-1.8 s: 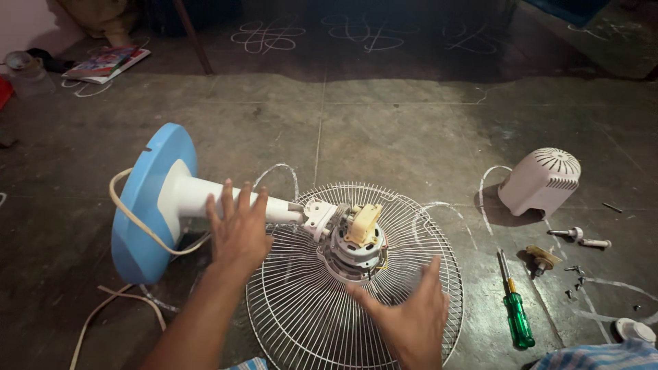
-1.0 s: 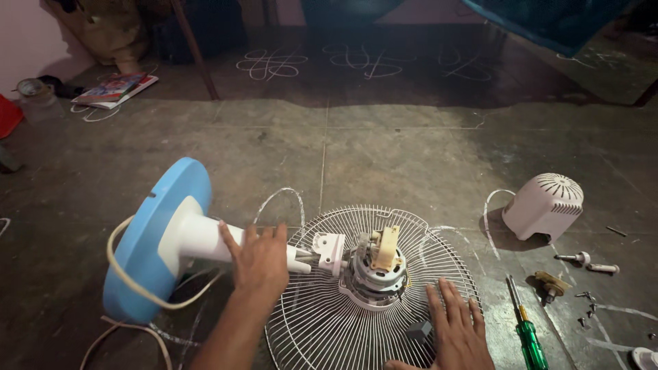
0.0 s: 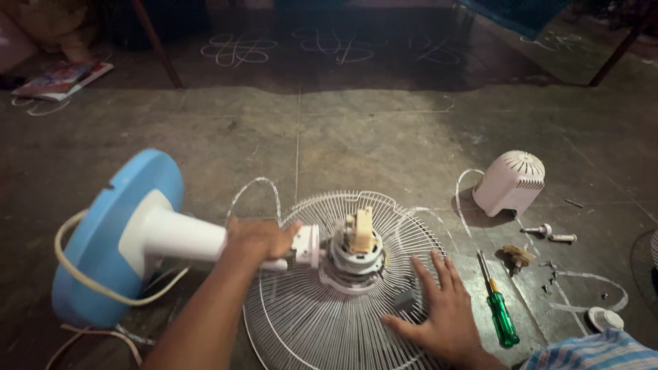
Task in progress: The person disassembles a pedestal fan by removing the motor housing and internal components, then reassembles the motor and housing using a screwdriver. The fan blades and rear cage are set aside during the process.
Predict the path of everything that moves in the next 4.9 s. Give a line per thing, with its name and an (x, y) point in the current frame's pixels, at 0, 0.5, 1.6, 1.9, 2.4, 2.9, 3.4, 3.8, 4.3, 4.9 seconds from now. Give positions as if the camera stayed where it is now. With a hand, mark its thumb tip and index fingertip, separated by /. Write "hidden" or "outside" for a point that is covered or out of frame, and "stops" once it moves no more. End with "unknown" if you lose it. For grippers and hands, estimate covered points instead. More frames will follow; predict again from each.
blue and white fan stand: (150, 234) (134, 265) (157, 248) (161, 242) (164, 236) stops
fan motor with attached white wire cage: (353, 262) (358, 252) (361, 248) (362, 245) (362, 246) (363, 243) stops
left hand: (300, 222)/(273, 231) (293, 244)/(277, 251) (321, 274)/(316, 258) (328, 258)/(313, 232) (334, 228)/(329, 228) (340, 239)/(336, 229) (345, 250)/(340, 239) (344, 243)/(337, 229) (343, 244)/(338, 229) (347, 240)/(338, 231)
right hand: (387, 321)/(413, 253) (405, 291)/(402, 225) (367, 246)/(365, 209) (367, 246)/(366, 210) (365, 247)/(369, 205) (358, 236)/(342, 210) (356, 240)/(345, 222) stops

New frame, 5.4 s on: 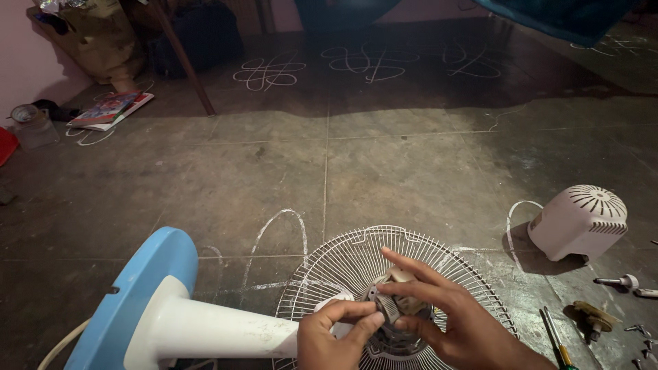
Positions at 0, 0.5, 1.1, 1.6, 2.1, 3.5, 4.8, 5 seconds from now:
left hand: (377, 319)/(373, 304) (362, 313)/(333, 278) (344, 333)/(335, 312) (349, 338)/(335, 318) (354, 338)/(332, 285) (372, 347)/(336, 285) (373, 323)/(361, 302) (375, 325)/(362, 312)
right hand: (395, 332)/(373, 295) (392, 332)/(371, 296) (388, 333)/(369, 301) (385, 336)/(365, 305) (388, 327)/(376, 290) (386, 322)/(378, 288) (384, 338)/(371, 296) (388, 336)/(370, 300)

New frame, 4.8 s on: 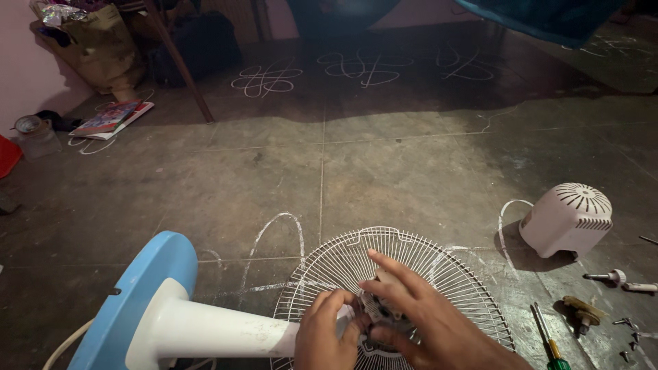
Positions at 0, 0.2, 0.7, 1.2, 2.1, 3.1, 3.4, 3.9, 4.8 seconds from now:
blue and white fan stand: (166, 326) (166, 326) (166, 326) (166, 326) (166, 326) (168, 326) (176, 314) stops
left hand: (365, 319)/(354, 299) (367, 321)/(355, 309) (361, 333)/(355, 310) (366, 328)/(358, 308) (367, 324)/(357, 306) (348, 353)/(341, 307) (362, 345)/(343, 302) (366, 323)/(362, 301) (384, 324)/(388, 269)
right hand: (375, 332)/(362, 292) (379, 330)/(361, 296) (382, 328)/(368, 294) (386, 320)/(368, 287) (388, 313)/(372, 291) (388, 325)/(361, 278) (384, 328)/(358, 280) (382, 331)/(359, 282) (439, 359)/(493, 334)

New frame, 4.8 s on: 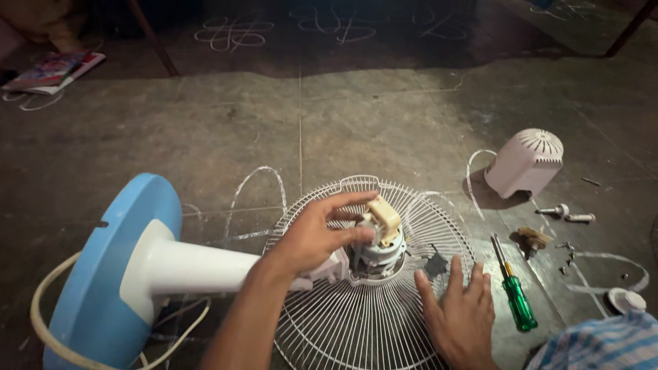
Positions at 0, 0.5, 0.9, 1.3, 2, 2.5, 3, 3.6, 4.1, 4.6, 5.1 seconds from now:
fan motor with attached white wire cage: (374, 257) (371, 254) (371, 249) (369, 238) (377, 208) (376, 202) stops
left hand: (374, 241)/(376, 197) (368, 246)/(380, 212) (358, 237)/(385, 201) (366, 236)/(380, 181) (392, 196)/(379, 150) (395, 189)/(377, 143) (394, 190)/(377, 146) (400, 186)/(375, 146) (395, 183)/(375, 145) (372, 169)/(368, 140) (369, 172)/(362, 145)
right hand: (417, 280)/(462, 258) (406, 286)/(453, 249) (407, 275)/(448, 233) (407, 260)/(435, 215) (412, 214)/(421, 172) (443, 218)/(460, 188) (633, 249)/(628, 243) (616, 257)/(607, 253) (602, 258)/(595, 252) (599, 260)/(594, 255) (598, 261)/(592, 256)

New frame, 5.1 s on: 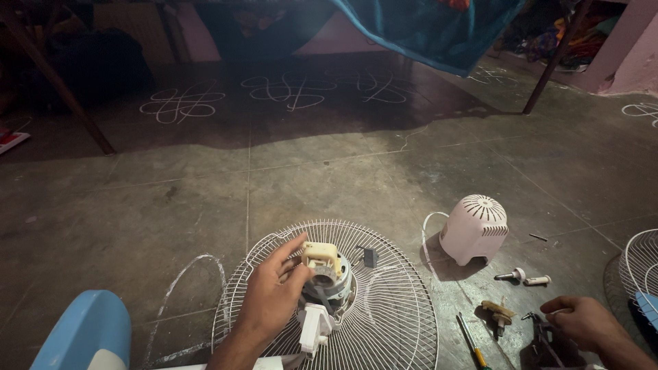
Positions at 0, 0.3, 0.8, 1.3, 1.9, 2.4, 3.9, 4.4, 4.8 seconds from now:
left hand: (309, 268)/(303, 234) (309, 268)/(301, 235) (307, 263)/(297, 236) (300, 258)/(292, 236) (296, 251)/(286, 232) (326, 277)/(302, 251) (374, 250)/(347, 244) (445, 335)/(426, 329) unknown
right hand: (550, 319)/(544, 313) (552, 320)/(545, 313) (575, 323)/(566, 313) (573, 325)/(566, 316) (570, 326)/(558, 315) (570, 327)/(558, 316) (561, 320)/(553, 311) (542, 319)/(534, 309) (536, 318)/(528, 308)

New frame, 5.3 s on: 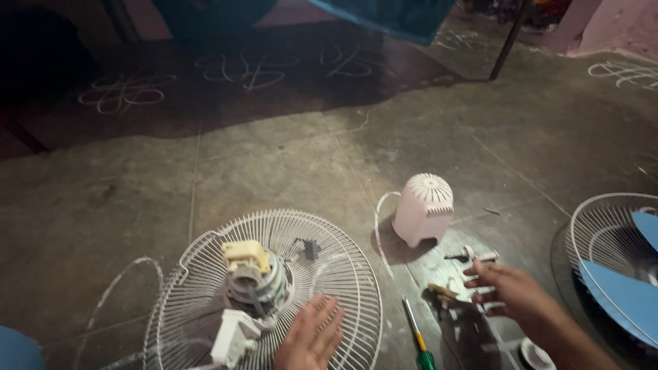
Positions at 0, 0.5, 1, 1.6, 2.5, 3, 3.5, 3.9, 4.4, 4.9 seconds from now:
small dark metal fastener: hidden hidden hidden hidden hidden hidden hidden hidden (393, 273) (281, 334)
left hand: (301, 306)/(321, 298) (404, 289)/(399, 276) (463, 316)/(453, 283) (504, 302)/(491, 291) (500, 307)/(488, 288) (480, 282)/(474, 279) (482, 296)/(474, 286) (474, 292)/(467, 280) (388, 273)/(386, 264) (273, 336)/(270, 317)
right hand: (482, 266)/(472, 277) (518, 286)/(508, 290) (528, 301)/(521, 291) (517, 297)/(510, 290) (515, 296)/(509, 292) (502, 304)/(498, 296) (501, 277)/(501, 259) (500, 280)/(495, 274) (432, 285)/(418, 272) (320, 352)/(333, 319)

